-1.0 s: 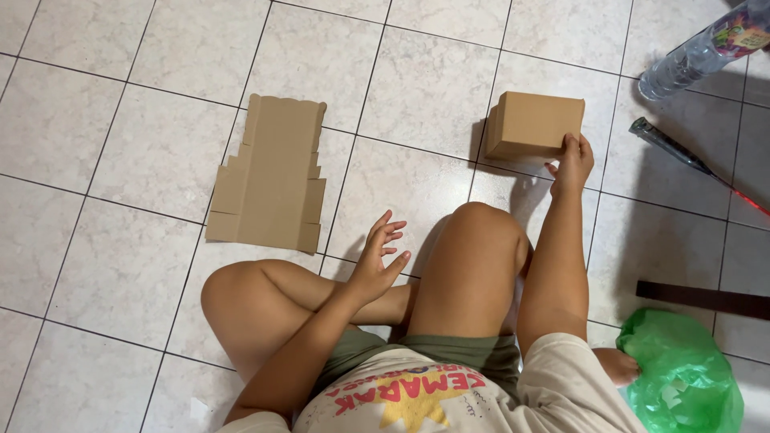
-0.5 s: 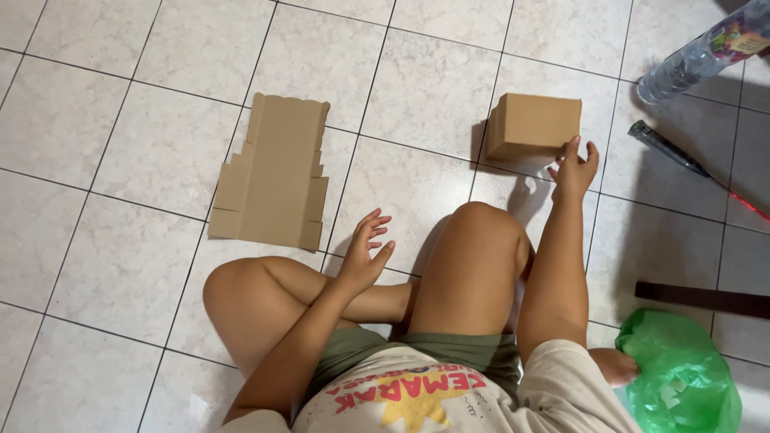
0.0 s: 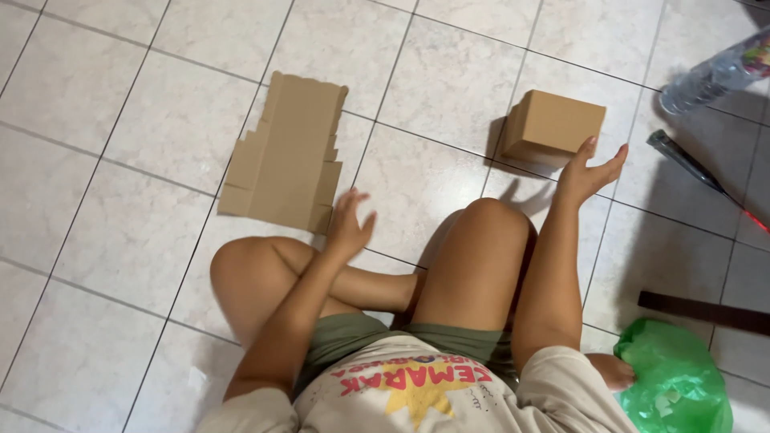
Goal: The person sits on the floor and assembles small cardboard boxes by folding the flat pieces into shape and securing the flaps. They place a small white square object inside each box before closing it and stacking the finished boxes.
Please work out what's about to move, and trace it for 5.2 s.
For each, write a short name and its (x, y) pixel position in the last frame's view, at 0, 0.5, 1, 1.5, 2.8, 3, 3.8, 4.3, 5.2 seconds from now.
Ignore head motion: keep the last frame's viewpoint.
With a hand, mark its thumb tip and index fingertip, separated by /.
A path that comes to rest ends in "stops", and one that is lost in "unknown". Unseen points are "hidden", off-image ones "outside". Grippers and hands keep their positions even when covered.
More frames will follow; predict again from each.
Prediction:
flat brown cardboard box blank: (289, 154) (284, 150) (318, 154) (344, 178) (302, 262) (316, 247) (328, 232) (322, 245) (320, 253)
left hand: (373, 214)/(367, 197) (330, 199)/(321, 196) (329, 188)/(333, 190) (378, 256)/(385, 233) (317, 248)/(305, 239) (325, 242)/(324, 240) (327, 218)/(329, 230) (334, 241)/(329, 235) (351, 246)/(344, 251)
right hand: (591, 137)/(628, 145) (388, 154)/(402, 128) (350, 202)/(351, 187) (363, 150)/(399, 107) (363, 236)/(343, 239) (364, 238)/(346, 240) (363, 232)/(350, 233) (373, 226)/(363, 233) (360, 247)/(355, 243)

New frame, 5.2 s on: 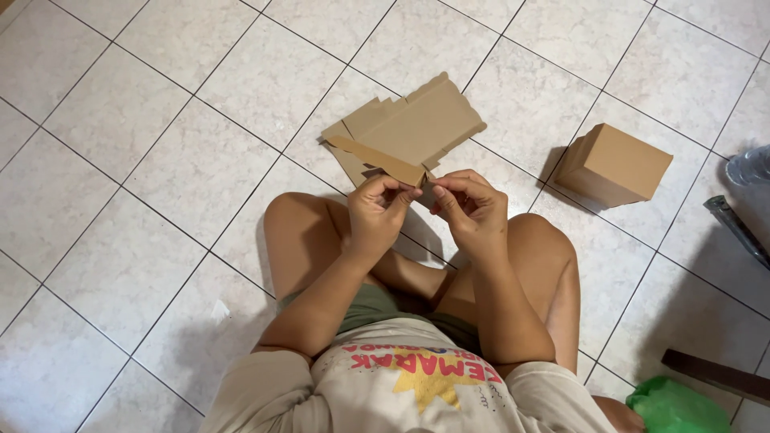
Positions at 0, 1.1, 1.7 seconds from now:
flat brown cardboard box blank: (403, 178) (411, 181) (367, 152)
left hand: (424, 187)/(416, 191) (425, 192)/(424, 183) (337, 150)/(333, 162)
right hand: (434, 188)/(431, 183) (418, 205)/(430, 200) (452, 186)/(443, 153)

